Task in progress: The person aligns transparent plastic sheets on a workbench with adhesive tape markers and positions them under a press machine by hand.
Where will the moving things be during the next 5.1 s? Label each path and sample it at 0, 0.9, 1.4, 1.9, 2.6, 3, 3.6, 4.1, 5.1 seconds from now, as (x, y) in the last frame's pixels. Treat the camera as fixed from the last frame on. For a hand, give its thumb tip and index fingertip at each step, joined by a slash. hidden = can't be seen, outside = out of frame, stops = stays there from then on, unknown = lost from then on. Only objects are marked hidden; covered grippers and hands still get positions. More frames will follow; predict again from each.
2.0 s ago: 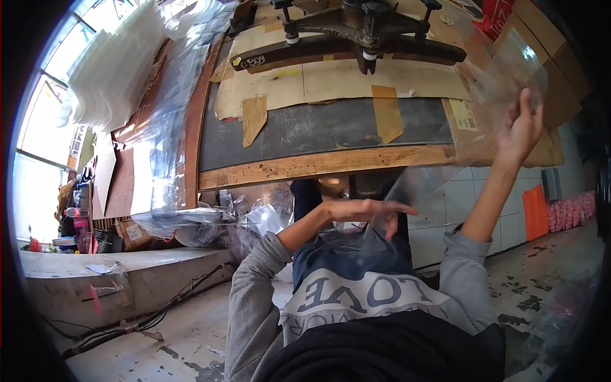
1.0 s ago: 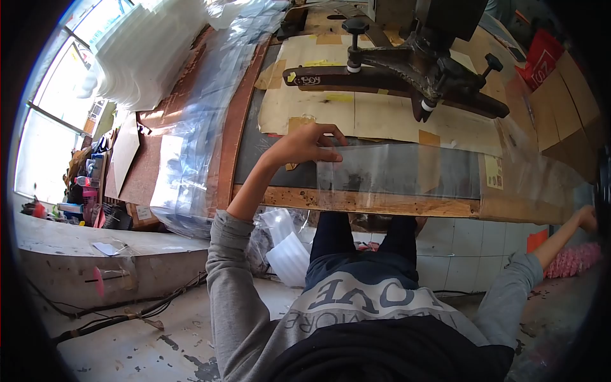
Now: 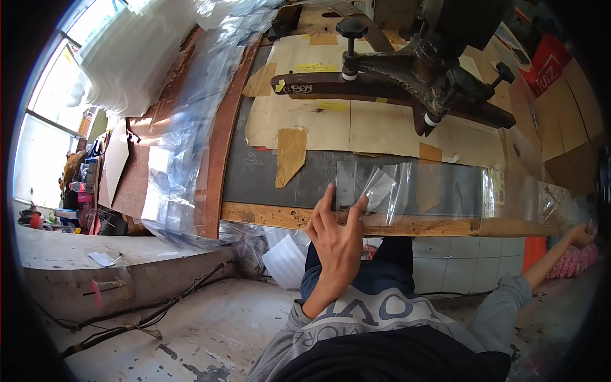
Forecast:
transparent plastic sheet: (463, 193) (464, 194) (481, 257) (408, 243) (416, 233) (414, 231) (406, 219) (393, 242) (413, 309)
left hand: (353, 221)/(361, 199) (358, 226)/(373, 205) (328, 284)/(314, 270) (394, 222)/(397, 199) (398, 239)/(405, 219) (397, 236)/(404, 217) (395, 232)/(393, 203) (382, 249)/(370, 226) (389, 308)/(395, 289)
right hand: (587, 228)/(591, 227) (592, 229)/(596, 229) (578, 241)/(585, 226) (432, 237)/(460, 218) (410, 229)/(417, 210) (406, 232)/(410, 216) (412, 219)/(418, 214) (404, 248)/(407, 243) (456, 280)/(455, 274)

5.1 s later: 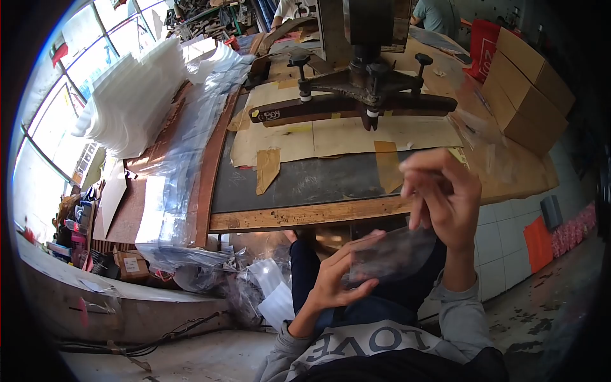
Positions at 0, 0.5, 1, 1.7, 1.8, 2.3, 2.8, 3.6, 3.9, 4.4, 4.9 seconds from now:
transparent plastic sheet: (393, 250) (403, 222) (393, 221) (389, 225) (390, 220) (387, 218) (383, 215) (383, 198) (380, 204) (382, 209) (382, 211)
left hand: (379, 280)/(375, 251) (390, 250)/(377, 230) (381, 267)/(379, 259) (378, 222)/(377, 214) (381, 217)/(379, 211) (376, 212)/(371, 207) (374, 214)/(366, 207) (373, 214)/(362, 206) (373, 217)/(350, 185) (378, 222)/(360, 196) (378, 223)/(356, 196)
right hand: (405, 177)/(401, 172) (409, 127)/(401, 131) (385, 121)/(396, 119) (389, 182)/(385, 171) (387, 177)/(383, 166) (379, 172)/(381, 166) (368, 155)/(378, 147) (377, 154)/(384, 142) (383, 174)/(384, 161) (390, 172)/(390, 164) (390, 173)/(390, 166)

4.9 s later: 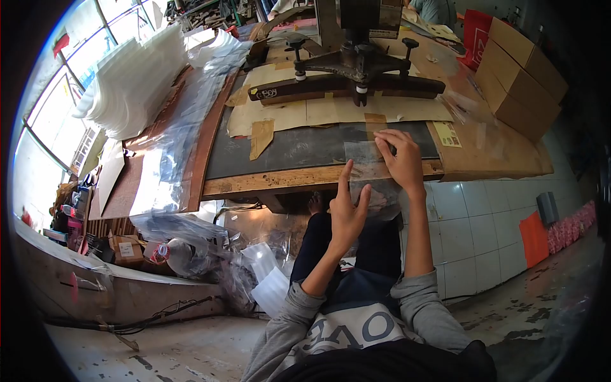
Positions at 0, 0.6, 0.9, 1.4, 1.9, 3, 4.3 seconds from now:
transparent plastic sheet: (371, 176) (370, 175) (370, 173) (379, 176) (375, 176) (372, 149) (372, 145)
left hand: (367, 187)/(346, 159) (368, 188)/(349, 163) (365, 185)/(345, 159) (363, 205)/(346, 173) (362, 220)/(347, 189) (367, 170)/(345, 146) (367, 172)/(345, 149)
right hand: (379, 139)/(379, 134) (379, 140)/(379, 135) (378, 137)/(377, 132) (378, 112)/(384, 96) (385, 112)/(378, 109) (377, 108)/(368, 99) (370, 117)/(371, 104)

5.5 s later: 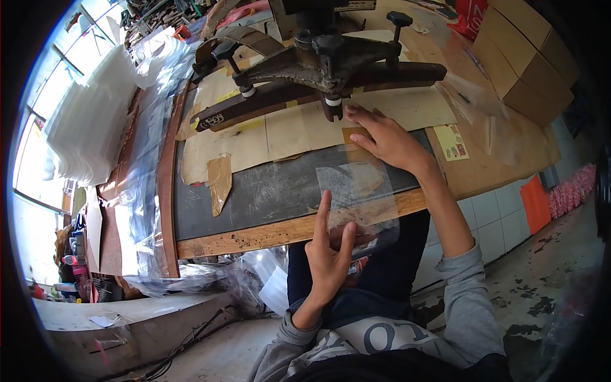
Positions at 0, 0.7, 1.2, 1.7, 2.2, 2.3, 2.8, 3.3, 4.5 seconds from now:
transparent plastic sheet: (357, 189) (356, 188) (355, 187) (356, 185) (355, 182) (353, 181) (350, 178) (349, 179) (349, 242)
left hand: (352, 226)/(324, 193) (351, 226)/(322, 194) (351, 225)/(322, 193) (351, 222)/(323, 192) (347, 226)/(321, 194) (349, 227)/(325, 196) (351, 227)/(321, 193) (351, 227)/(320, 191) (341, 292)/(328, 265)
right hand: (352, 137)/(349, 111) (353, 136)/(352, 114) (352, 135)/(351, 113) (352, 133)/(349, 109) (396, 175)/(394, 166) (400, 172)/(397, 164) stops

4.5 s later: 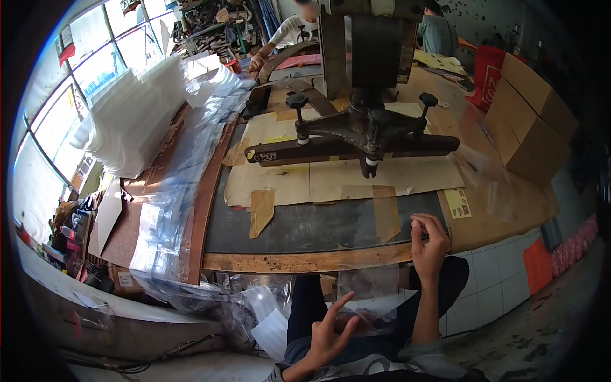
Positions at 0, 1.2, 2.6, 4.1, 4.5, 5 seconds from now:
transparent plastic sheet: (368, 277) (363, 294) (357, 297) (419, 286) stops
left hand: (355, 319)/(347, 294) (348, 328)/(342, 304) (344, 324)/(330, 298) (340, 319)/(335, 300) (347, 321)/(344, 308) (349, 318)/(350, 305)
right hand: (415, 222)/(414, 219) (352, 227)/(352, 216) (328, 230)/(337, 196) (392, 307)/(404, 293) (348, 309)/(352, 296) (356, 290)/(346, 284)

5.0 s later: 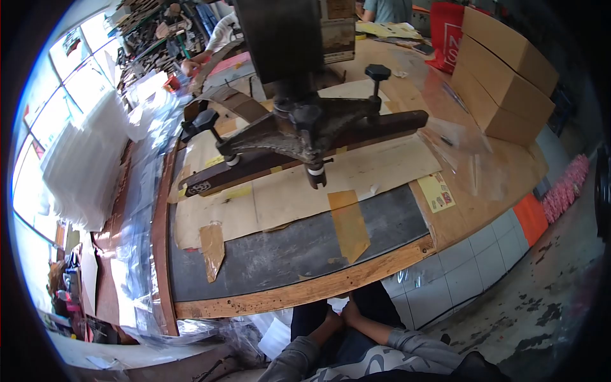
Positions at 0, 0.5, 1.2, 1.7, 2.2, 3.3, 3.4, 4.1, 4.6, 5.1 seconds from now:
left hand: (345, 319)/(344, 305) (346, 316)/(340, 308) (341, 295)/(339, 290) (339, 296)/(335, 294) (339, 295)/(335, 291) (346, 299)/(343, 289) stops

